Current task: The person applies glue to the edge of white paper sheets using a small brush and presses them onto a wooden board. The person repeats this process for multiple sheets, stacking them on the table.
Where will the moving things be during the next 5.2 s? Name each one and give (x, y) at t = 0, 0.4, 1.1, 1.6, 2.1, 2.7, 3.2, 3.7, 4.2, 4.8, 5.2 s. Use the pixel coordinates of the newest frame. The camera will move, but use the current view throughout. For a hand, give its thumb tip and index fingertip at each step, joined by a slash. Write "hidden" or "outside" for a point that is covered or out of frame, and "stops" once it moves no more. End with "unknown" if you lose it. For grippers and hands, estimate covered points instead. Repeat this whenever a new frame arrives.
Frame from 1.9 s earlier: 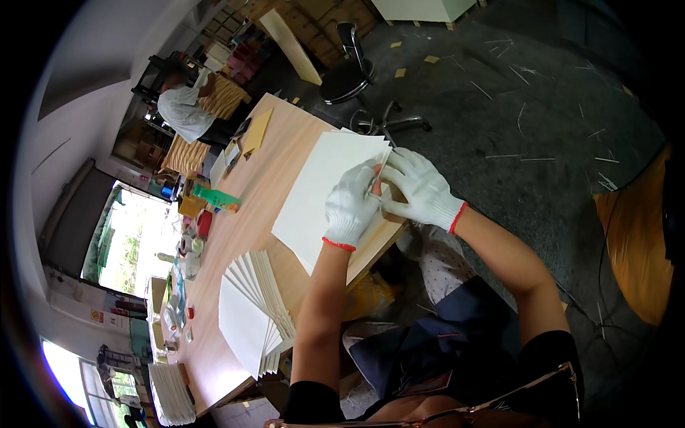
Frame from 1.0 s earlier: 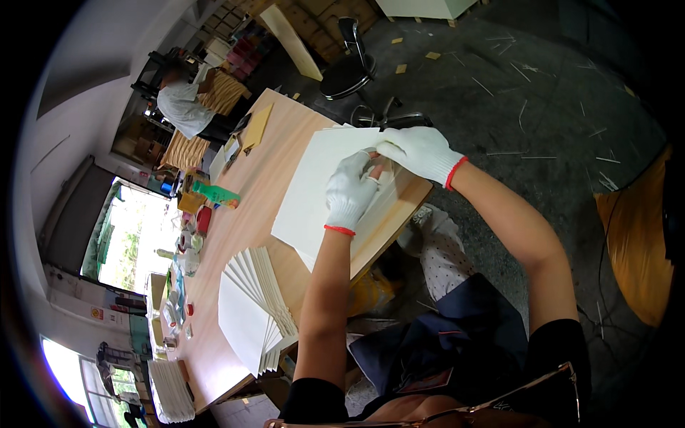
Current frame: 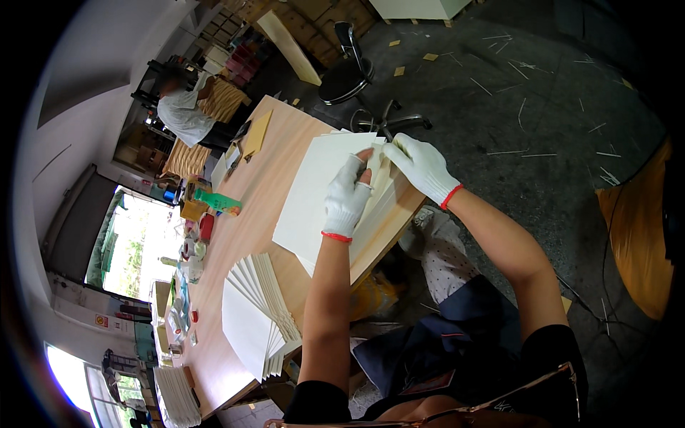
bunch of white paper sheets: (323, 197) (324, 197) (322, 197) (324, 196) (324, 195) (323, 195) (324, 195) (323, 195) (324, 194) (325, 195) (345, 200)
left hand: (372, 173)/(373, 159) (385, 185)/(377, 166) (374, 177)/(373, 156) (375, 178)/(377, 161) (377, 174)/(373, 153) (370, 177)/(374, 163) (383, 184)/(376, 164) (373, 176)/(376, 165) (382, 183)/(376, 168) (366, 192)/(346, 168) (331, 287)/(353, 267)
right hand: (385, 147)/(403, 157) (387, 145)/(399, 156) (390, 200)/(387, 177) (391, 202)/(384, 171) (397, 164)/(409, 156) (387, 148)/(397, 157) (388, 148)/(400, 159) (386, 149)/(400, 158) (388, 147)/(400, 158) (359, 169)/(360, 171) (390, 187)/(392, 190)

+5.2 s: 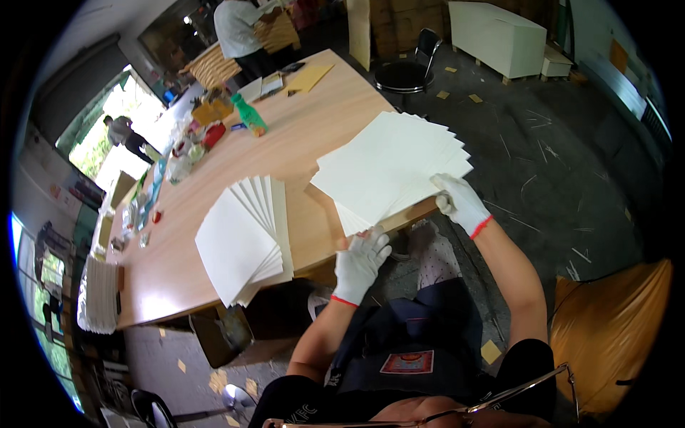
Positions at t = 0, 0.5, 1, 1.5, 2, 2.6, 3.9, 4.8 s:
bunch of white paper sheets: (390, 168) (351, 217) (235, 232) (240, 235) stops
left hand: (339, 236)/(366, 227) (322, 269)/(322, 260) (241, 259)/(234, 256) (243, 264)/(238, 260) (294, 296)/(293, 272) (416, 166)/(418, 157) (419, 164)/(422, 147) (423, 173)/(424, 155)
right hand: (435, 176)/(434, 180) (457, 208)/(438, 216) (445, 227)/(431, 234) (448, 229)/(433, 234) (468, 212)/(457, 215) (444, 160)/(453, 157) (444, 143)/(446, 154) (447, 141)/(451, 158)

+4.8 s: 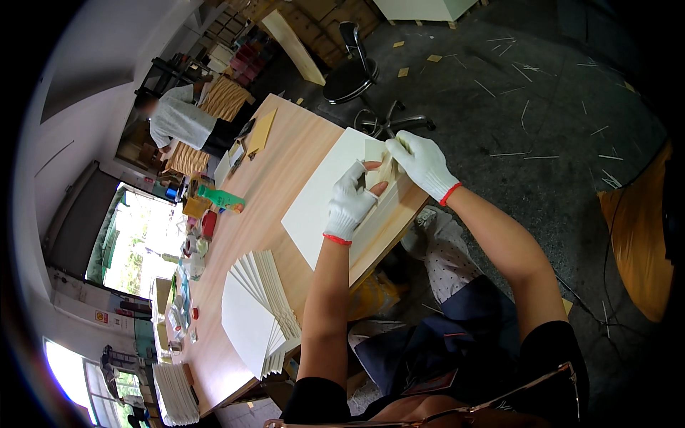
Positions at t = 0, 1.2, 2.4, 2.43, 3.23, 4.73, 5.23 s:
left hand: (384, 186)/(376, 166) (377, 173)/(376, 158) (386, 183)/(379, 166) (386, 183)/(379, 165) (384, 184)/(382, 165) (381, 175)/(375, 156) (378, 178)/(379, 167)
right hand: (389, 140)/(405, 154) (391, 197)/(389, 173) (392, 143)/(402, 158) (392, 143)/(402, 158) (393, 143)/(401, 155) (390, 160)/(395, 152) (394, 145)/(399, 153)

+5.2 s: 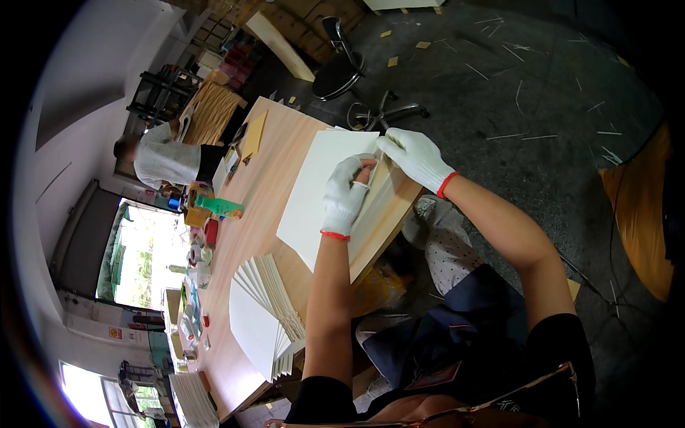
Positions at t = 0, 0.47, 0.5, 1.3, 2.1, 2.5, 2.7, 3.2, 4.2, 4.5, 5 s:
right hand: (382, 139)/(389, 146) (383, 140)/(391, 146) (383, 140)/(391, 146) (383, 141)/(392, 148) (391, 199)/(381, 170) (389, 198)/(380, 172) (388, 167)/(391, 152) (377, 151)/(383, 148) (383, 143)/(388, 147) (383, 142)/(389, 146) (384, 150)/(394, 144)

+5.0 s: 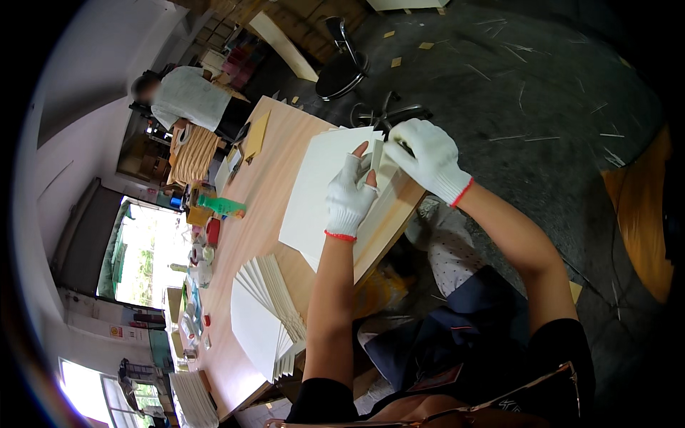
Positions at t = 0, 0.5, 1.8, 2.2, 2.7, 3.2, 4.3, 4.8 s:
bunch of white paper sheets: (327, 194) (328, 194) (328, 194) (329, 193) (330, 193) (326, 195) (394, 227) (243, 318)
left hand: (374, 173)/(370, 154) (379, 178)/(376, 160) (377, 177)/(374, 164) (374, 171)/(373, 156) (382, 180)/(376, 164) (373, 174)/(366, 148) (373, 274)/(374, 261) (267, 343)/(261, 338)
right hand: (388, 151)/(398, 145) (395, 197)/(385, 169) (385, 142)/(396, 150) (386, 143)/(397, 150) (387, 144)/(392, 146) (386, 132)/(397, 142) (453, 192)/(450, 200) (436, 239)/(425, 245)

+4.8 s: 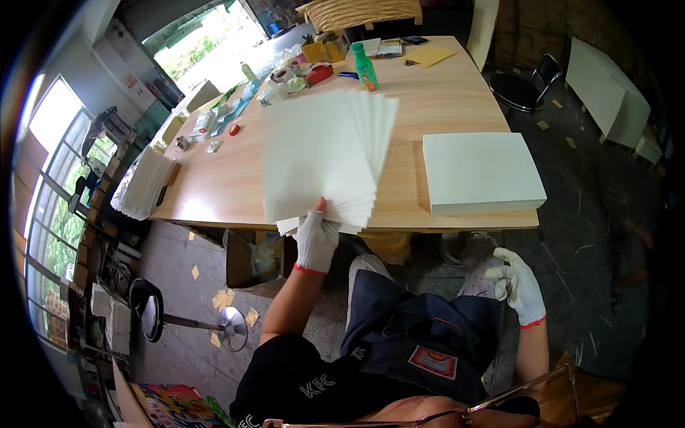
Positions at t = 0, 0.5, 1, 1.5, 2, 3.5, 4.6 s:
bunch of white paper sheets: (323, 160) (315, 174) stops
left hand: (319, 199)/(313, 190) (311, 198)/(306, 193) (364, 248)/(374, 227) (507, 175)/(511, 169) (507, 177)/(518, 175) (511, 191)/(516, 178) (516, 180)/(521, 171)
right hand: (513, 257)/(498, 253) (515, 257)/(500, 256) (534, 249)/(522, 247) (529, 191)/(537, 196) (537, 173)/(534, 182) (539, 177)/(535, 183) (515, 204)/(527, 189)

